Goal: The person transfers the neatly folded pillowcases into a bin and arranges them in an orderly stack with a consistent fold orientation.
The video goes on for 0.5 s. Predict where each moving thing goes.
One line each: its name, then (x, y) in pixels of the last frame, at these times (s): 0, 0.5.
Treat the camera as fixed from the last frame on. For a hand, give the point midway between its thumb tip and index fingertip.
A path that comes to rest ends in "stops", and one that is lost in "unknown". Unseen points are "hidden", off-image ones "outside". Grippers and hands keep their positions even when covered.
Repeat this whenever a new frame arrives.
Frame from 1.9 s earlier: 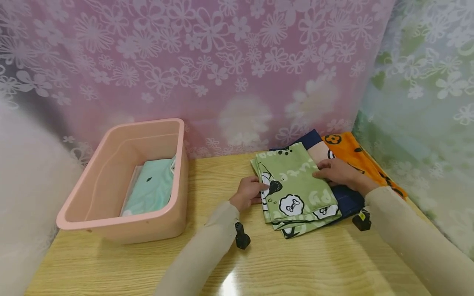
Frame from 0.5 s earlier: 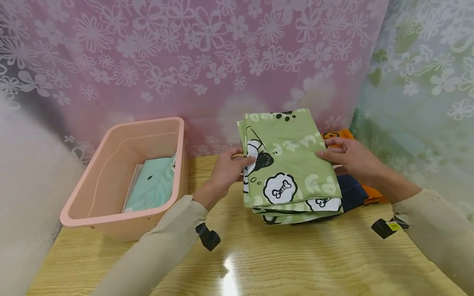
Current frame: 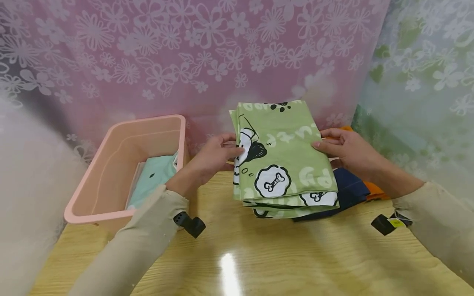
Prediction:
green cartoon-print pillowcase: (282, 155) (270, 151)
left hand: (249, 145) (236, 137)
right hand: (320, 140) (309, 138)

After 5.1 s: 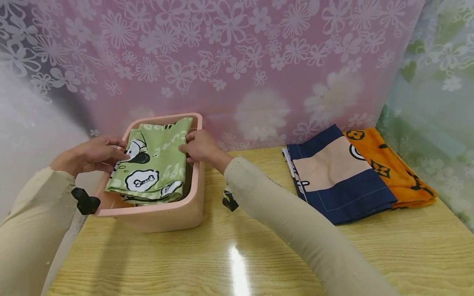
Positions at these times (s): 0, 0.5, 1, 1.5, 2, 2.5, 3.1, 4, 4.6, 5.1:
green cartoon-print pillowcase: (153, 160) (154, 160) (165, 175) stops
left hand: (139, 153) (137, 151) (147, 150) (180, 145) (226, 157) (260, 175) (272, 179) (292, 180) (292, 173) (298, 173)
right hand: (187, 144) (184, 146) (184, 146) (215, 145) (264, 151) (298, 154) (330, 160) (355, 156) (364, 151) (363, 158)

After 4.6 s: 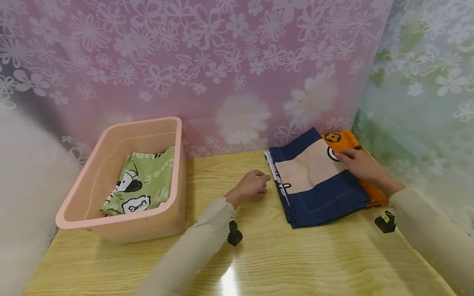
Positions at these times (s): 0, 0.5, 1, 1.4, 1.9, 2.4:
left hand: (273, 176) (280, 175) (288, 177) stops
right hand: (340, 152) (340, 159) (339, 162) (338, 161) (334, 160) (332, 159)

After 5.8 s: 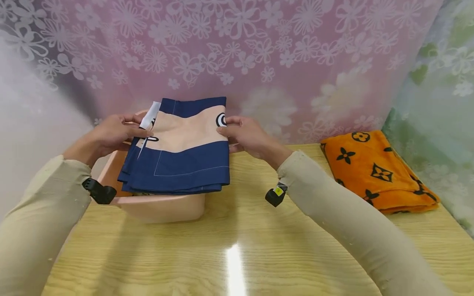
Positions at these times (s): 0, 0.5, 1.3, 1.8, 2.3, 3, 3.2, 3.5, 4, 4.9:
navy and peach pillowcase: (182, 146) (162, 150) (158, 154) (159, 155) (166, 167) stops
left hand: (157, 130) (141, 139) (139, 144) (138, 145) (143, 141) (168, 124) (189, 124) (212, 125) (249, 155) (279, 183)
right hand: (223, 127) (203, 129) (198, 136) (197, 136) (194, 139) (220, 137) (235, 135) (258, 137) (287, 144) (317, 161)

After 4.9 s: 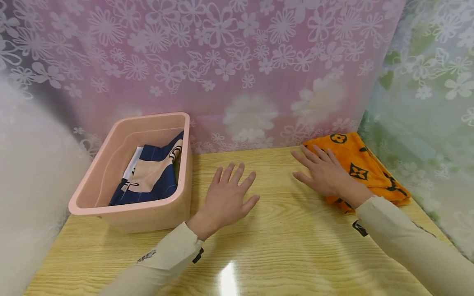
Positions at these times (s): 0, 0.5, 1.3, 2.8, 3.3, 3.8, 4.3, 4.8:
orange patterned pillowcase: (357, 170) (357, 170) (357, 170) hidden hidden (325, 184) (295, 195) (274, 200)
right hand: (297, 163) (316, 169) (344, 161) unknown

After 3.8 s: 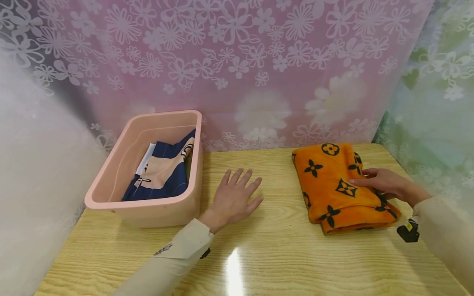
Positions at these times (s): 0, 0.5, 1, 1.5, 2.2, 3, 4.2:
orange patterned pillowcase: (340, 187) (307, 198) (285, 201) stops
left hand: (266, 189) (261, 188) (254, 188) (249, 182) (251, 191) (257, 193) (259, 193)
right hand: (360, 177) (330, 186) (307, 189) (313, 182) (311, 185) (304, 187) (302, 194)

